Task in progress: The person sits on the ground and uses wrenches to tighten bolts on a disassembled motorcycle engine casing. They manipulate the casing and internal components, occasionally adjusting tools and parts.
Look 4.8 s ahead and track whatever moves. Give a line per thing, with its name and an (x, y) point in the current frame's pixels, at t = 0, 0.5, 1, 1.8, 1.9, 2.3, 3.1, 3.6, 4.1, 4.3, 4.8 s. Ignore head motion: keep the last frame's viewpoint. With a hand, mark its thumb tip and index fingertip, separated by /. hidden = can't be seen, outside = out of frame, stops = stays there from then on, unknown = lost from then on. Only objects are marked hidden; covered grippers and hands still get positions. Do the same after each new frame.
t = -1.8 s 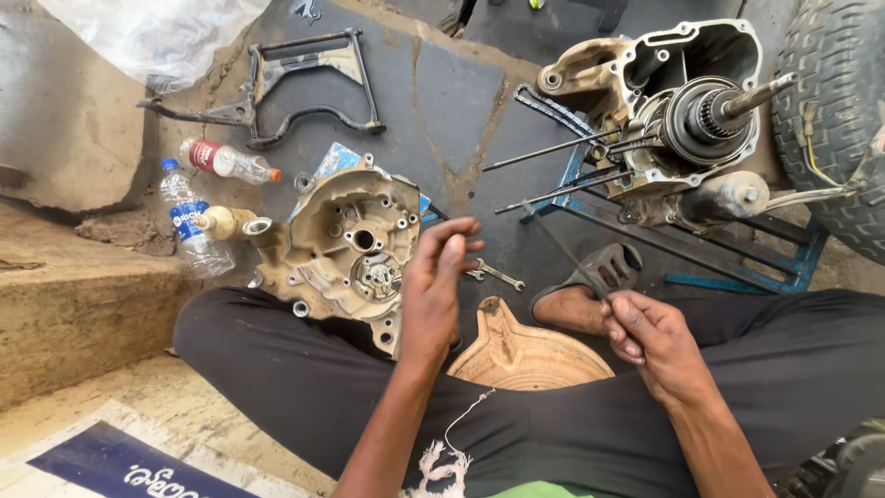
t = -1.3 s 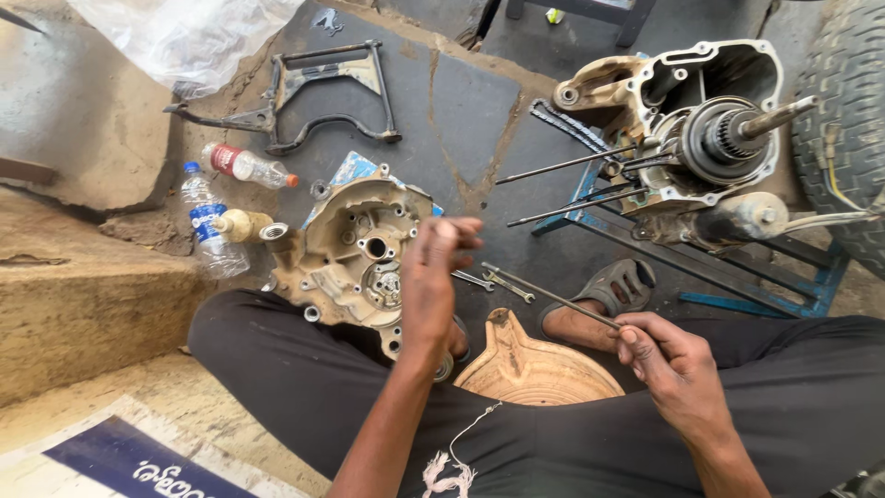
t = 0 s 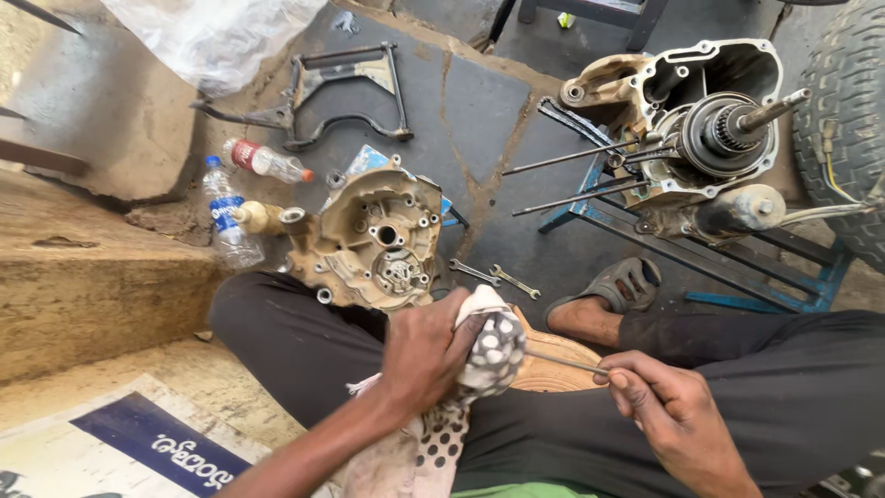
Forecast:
long metal stud rod with nuts: (553, 358) (613, 341) (532, 337) (490, 268) (491, 267) (493, 269) (492, 272) (512, 301) (588, 295) (581, 291) (498, 259)
pale pink dotted rag: (456, 387) (401, 449) (402, 465) stops
brass-toned open-end wrench: (516, 282) (516, 282) (516, 282) (516, 282) (516, 282) hidden hidden (608, 320) (601, 334) (596, 327) (604, 286)
silver open-end wrench: (474, 273) (474, 273) (474, 273) hidden hidden hidden hidden (582, 316) (589, 330) (591, 335) (598, 347)
left hand: (479, 315)/(464, 319) (404, 407)/(425, 385) (538, 346)/(534, 340) (484, 268)/(502, 269) (485, 267)/(503, 269) (490, 269)/(503, 272) (486, 266)/(504, 271) (512, 265)/(533, 269) (585, 295)/(599, 274) (580, 295)/(593, 274) (561, 285)/(555, 270)
right hand: (609, 378)/(597, 378) (689, 363)/(684, 356) (551, 313)/(541, 318) (439, 242)/(439, 237) (439, 242)/(442, 238) (478, 225)/(487, 216) (486, 257)/(488, 251) (570, 292)/(570, 299) (603, 330)/(625, 345) (595, 330)/(609, 336) (573, 283)/(569, 291)

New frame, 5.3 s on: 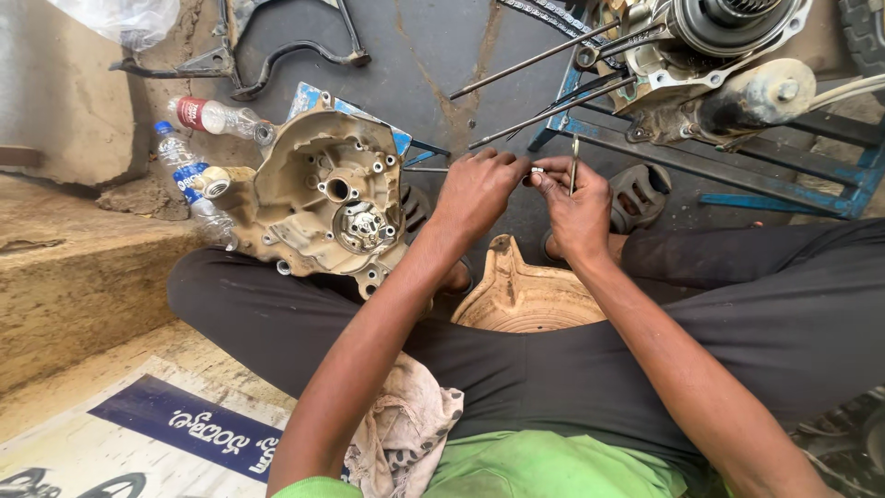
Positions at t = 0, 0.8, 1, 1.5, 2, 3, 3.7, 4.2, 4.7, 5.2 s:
brass-toned open-end wrench: (574, 173) (566, 172) (562, 170) (554, 169) (563, 166) (563, 162) (560, 160) (551, 160) (564, 162) (566, 161)
left hand: (507, 180)/(518, 172) (499, 173)/(509, 155) (496, 175)/(504, 164) (493, 174)/(506, 152) (491, 180)/(499, 168) (493, 173)/(501, 160) (489, 174)/(496, 161) (487, 173)/(498, 152) (490, 176)/(498, 161) (491, 174)/(500, 161)
right hand: (536, 178)/(536, 168) (532, 170)/(529, 177) (533, 168)/(531, 178) (532, 163)/(531, 191) (530, 169)/(532, 169) (530, 158)/(531, 162) (529, 158)/(531, 167) (529, 152)/(532, 185) (532, 166)/(529, 168) (532, 171)/(531, 169)

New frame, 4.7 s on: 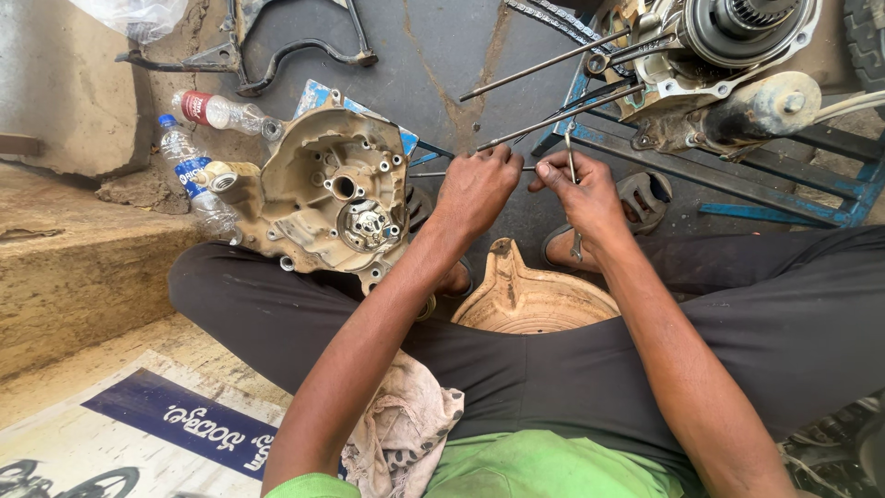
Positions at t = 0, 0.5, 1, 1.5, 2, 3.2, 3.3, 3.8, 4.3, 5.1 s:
long metal stud rod with nuts: (473, 172) (473, 169) (474, 171) (475, 168) (475, 171) (484, 199) (483, 193) (474, 172) (486, 179) (487, 173)
brass-toned open-end wrench: (571, 166) (573, 166) (573, 168) (580, 172) (570, 173) (564, 185) (580, 181) (579, 181) (591, 192) (598, 189)
silver open-end wrench: (577, 242) (578, 247) (578, 250) (574, 251) (574, 252) (555, 259) (559, 256) (556, 253) (566, 259) (562, 252)
left hand: (495, 179)/(505, 163) (497, 177)/(507, 164) (499, 178)/(510, 164) (504, 179)/(513, 167) (492, 181)/(506, 171) (360, 178)/(362, 163) (399, 193)/(399, 171) (483, 189)/(493, 168) (383, 155)/(391, 142) (390, 164)/(392, 168)
right hand: (539, 169)/(535, 172) (539, 175)/(538, 172) (541, 175)/(539, 172) (549, 175)/(545, 174) (539, 181)/(538, 178) (524, 192)/(527, 194) (537, 187)/(539, 190) (543, 181)/(539, 182) (562, 184)/(556, 186) (567, 177)/(559, 175)

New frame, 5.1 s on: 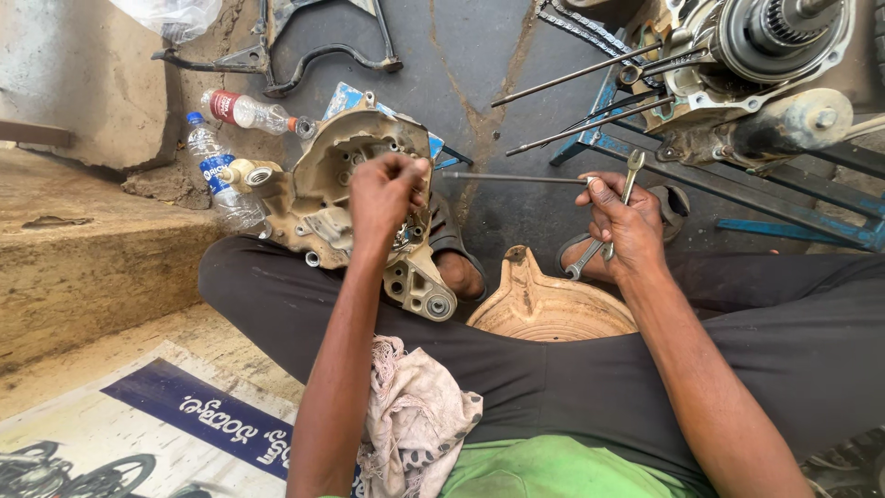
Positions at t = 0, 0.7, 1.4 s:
long metal stud rod with nuts: (514, 177) (496, 178) (494, 177)
brass-toned open-end wrench: (625, 196) (596, 191) (594, 191)
silver open-end wrench: (586, 257) (566, 257) (567, 257)
left hand: (420, 165)/(422, 169) (505, 186)/(512, 177) (503, 186)/(513, 176)
right hand: (594, 184)/(586, 182) (564, 187)/(559, 186) (551, 188)/(547, 186)

